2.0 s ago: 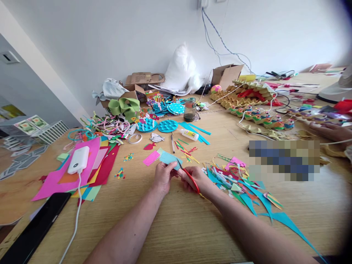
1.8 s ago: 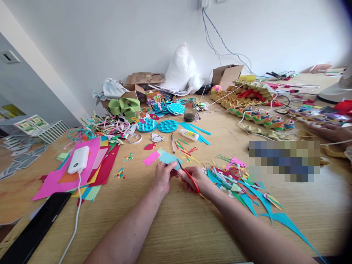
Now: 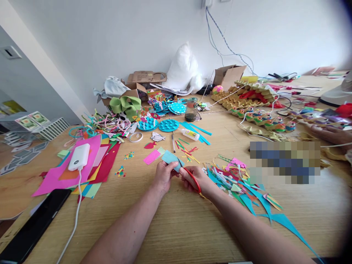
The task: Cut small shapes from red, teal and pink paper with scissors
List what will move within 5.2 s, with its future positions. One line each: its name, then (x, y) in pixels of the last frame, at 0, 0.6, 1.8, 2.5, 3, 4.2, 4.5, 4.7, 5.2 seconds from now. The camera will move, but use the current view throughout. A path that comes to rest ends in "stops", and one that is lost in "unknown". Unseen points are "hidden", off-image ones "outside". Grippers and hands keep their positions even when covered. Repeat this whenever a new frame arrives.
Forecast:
small teal paper piece: (171, 159) (172, 159) (172, 160) (172, 159) (173, 162) (175, 164) stops

